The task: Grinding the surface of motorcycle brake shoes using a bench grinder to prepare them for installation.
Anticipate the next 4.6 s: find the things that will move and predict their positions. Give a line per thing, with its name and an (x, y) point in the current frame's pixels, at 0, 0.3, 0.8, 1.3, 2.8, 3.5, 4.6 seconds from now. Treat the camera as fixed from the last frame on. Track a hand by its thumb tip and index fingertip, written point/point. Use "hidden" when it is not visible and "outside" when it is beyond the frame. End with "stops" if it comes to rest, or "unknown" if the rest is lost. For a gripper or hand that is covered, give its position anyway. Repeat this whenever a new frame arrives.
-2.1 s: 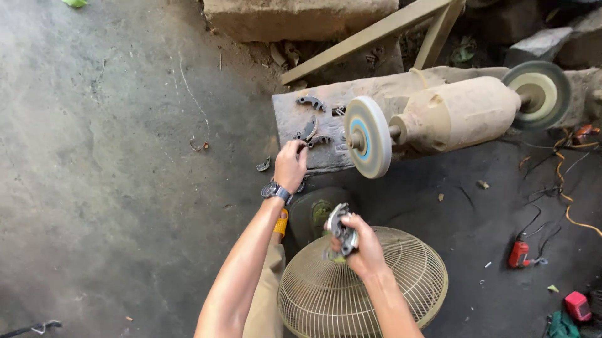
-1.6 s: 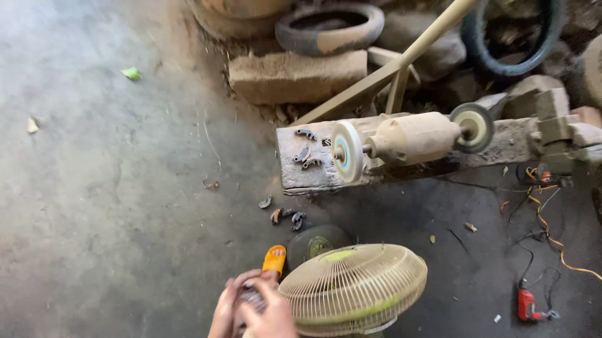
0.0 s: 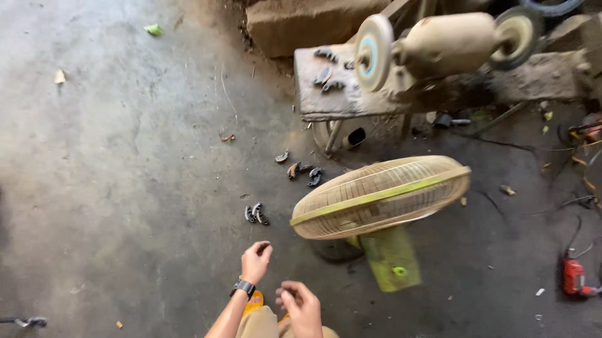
curved metal brake shoe: (325, 54) (325, 54) (332, 68) (310, 71) (353, 130) (358, 128) (360, 128)
left hand: (269, 247)/(267, 242) (258, 210)/(258, 208) (336, 89)/(340, 81) (314, 92)/(309, 84) (356, 150)/(358, 151) (363, 151)/(364, 150) (364, 150)/(366, 150)
right hand: (285, 294)/(283, 287) (314, 328)/(309, 323) unknown

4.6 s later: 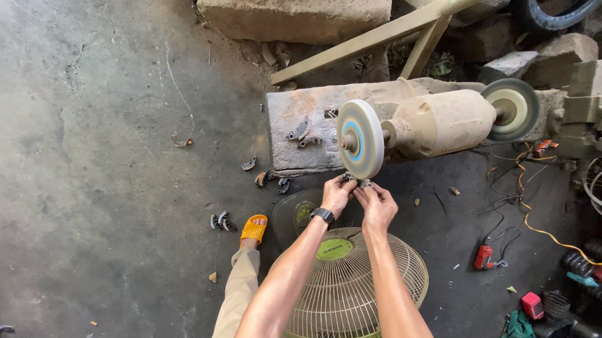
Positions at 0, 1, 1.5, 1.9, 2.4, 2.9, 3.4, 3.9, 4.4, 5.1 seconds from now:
curved metal brake shoe: (357, 180) (359, 179) (359, 179) (357, 179) (355, 178) (355, 179) (352, 196) (357, 173) (367, 160) (373, 159)
left hand: (355, 181)/(356, 177) (357, 181)/(359, 176) (358, 180)/(359, 176) (356, 180)/(356, 176) (354, 180)/(354, 175) (354, 182)/(354, 176) (340, 202)/(334, 181) (338, 178)/(335, 176) (350, 166)/(349, 165) (355, 167)/(354, 166)
right hand: (368, 186)/(369, 183) (373, 181)/(377, 178) (373, 182)/(376, 179) (371, 181)/(375, 178) (370, 178)/(374, 176) (370, 179)/(375, 177) (348, 203)/(347, 189) (350, 178)/(347, 174) (364, 168)/(364, 163) (372, 167)/(370, 164)

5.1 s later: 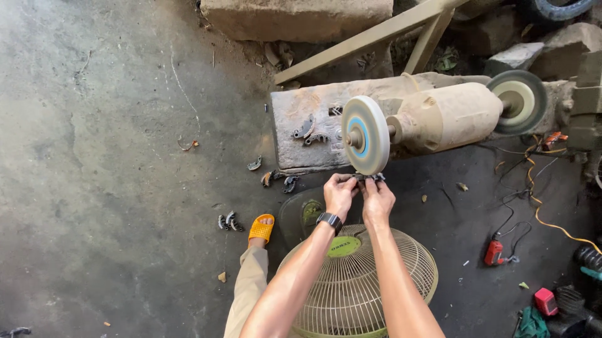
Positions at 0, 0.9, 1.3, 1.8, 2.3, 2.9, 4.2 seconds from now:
curved metal brake shoe: (367, 177) (333, 190) (315, 159) stops
curved metal brake shoe: (305, 129) (305, 129) (316, 128) (337, 195) (355, 187) (357, 183) (369, 184)
left hand: (354, 178)/(353, 177) (311, 176)/(307, 172) (311, 133)/(314, 125) (322, 191)/(333, 197) (346, 192)/(346, 188) (344, 182)/(344, 183) (355, 183)/(355, 184)
right hand: (371, 178)/(369, 175) (328, 186)/(326, 188) (325, 199)/(325, 194) (345, 202)/(342, 194) (360, 192)/(356, 186) (361, 185)/(358, 180) (371, 188)/(369, 186)

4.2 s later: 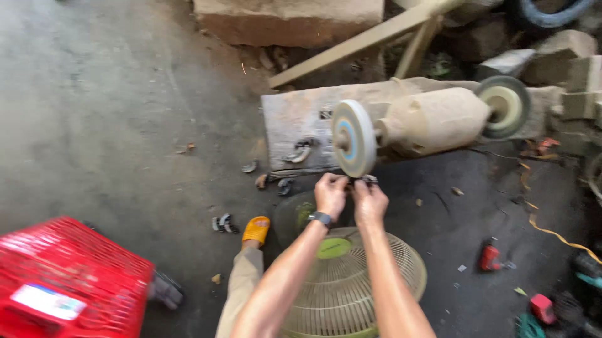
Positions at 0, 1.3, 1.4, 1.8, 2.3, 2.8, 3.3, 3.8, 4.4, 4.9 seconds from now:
curved metal brake shoe: (359, 181) (347, 182) (340, 190) (335, 202) (339, 193) (344, 187) (355, 187) (354, 186) (342, 181) (358, 184)
left hand: (345, 178)/(345, 179) (340, 190)/(330, 181) (340, 198)/(336, 187) (334, 202)/(331, 198) (336, 198)/(338, 191) (343, 187)/(345, 185) (352, 187)/(355, 182) (352, 186)/(355, 182) (340, 184)/(340, 178) (354, 185)/(356, 179)
right hand: (360, 183)/(358, 181) (348, 186)/(346, 186) (342, 200)/(342, 196) (342, 211)/(349, 205) (353, 204)/(353, 197) (358, 192)/(359, 187) (366, 192)/(368, 188) (366, 191)/(368, 188) (357, 185)/(357, 182) (367, 191)/(370, 189)

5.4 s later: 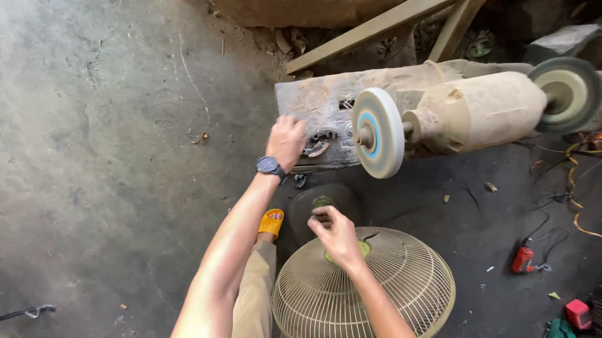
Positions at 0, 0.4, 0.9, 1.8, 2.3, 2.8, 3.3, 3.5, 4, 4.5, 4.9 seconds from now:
curved metal brake shoe: (326, 165) (292, 148) stops
curved metal brake shoe: (324, 134) (326, 157) (329, 183) (354, 179) (362, 181) (362, 181) (362, 182) (362, 181) (352, 182) (339, 198) (349, 197)
left hand: (303, 136)/(301, 128) (330, 136)/(331, 130) (320, 181)/(324, 173) (353, 179)/(355, 174) (363, 179)/(366, 177) (363, 180)/(366, 177) (364, 180)/(367, 177) (364, 181)/(366, 177) (355, 183)/(355, 177) (338, 201)/(337, 188) (338, 194)/(330, 178)
right hand: (312, 222)/(316, 213) (334, 220)/(336, 213) (347, 195)/(341, 191) (368, 184)/(371, 181) (375, 186)/(379, 184) (376, 188)/(379, 186) (376, 188)/(380, 186) (376, 187)/(381, 186) (368, 187)/(369, 184) (344, 206)/(343, 191) (351, 198)/(347, 192)

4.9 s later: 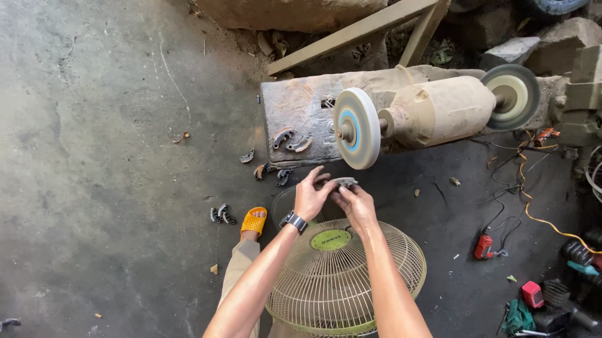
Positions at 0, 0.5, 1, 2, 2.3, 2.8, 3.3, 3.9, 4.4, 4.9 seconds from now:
curved metal brake shoe: (300, 145) (300, 145) (300, 145) (300, 145) (300, 145) (300, 145) (334, 164) (248, 300) (258, 329) (266, 249)
curved metal brake shoe: (282, 138) (282, 138) (282, 138) (282, 138) (282, 138) (282, 138) (314, 162) (229, 295) (232, 309) (226, 251)
curved metal brake shoe: (343, 183) (350, 177) (359, 175) (365, 175) (362, 173) (348, 180) (327, 162) (243, 279) (256, 309) (268, 242)
left hand: (332, 182)/(323, 167) (339, 177)/(335, 177) (347, 174)/(345, 174) (352, 172)/(351, 173) (352, 174)/(350, 174) (339, 190)/(336, 187) (307, 162)/(305, 151) (224, 272)/(230, 262) (235, 285)/(236, 280) (231, 240)/(229, 236)
right hand: (343, 187)/(340, 182) (352, 180)/(349, 175) (362, 177)/(361, 171) (368, 176)/(367, 172) (367, 173)/(363, 170) (351, 182)/(345, 179) (323, 161)/(338, 165) (239, 280)/(245, 268) (255, 310)/(258, 296) (265, 240)/(269, 233)

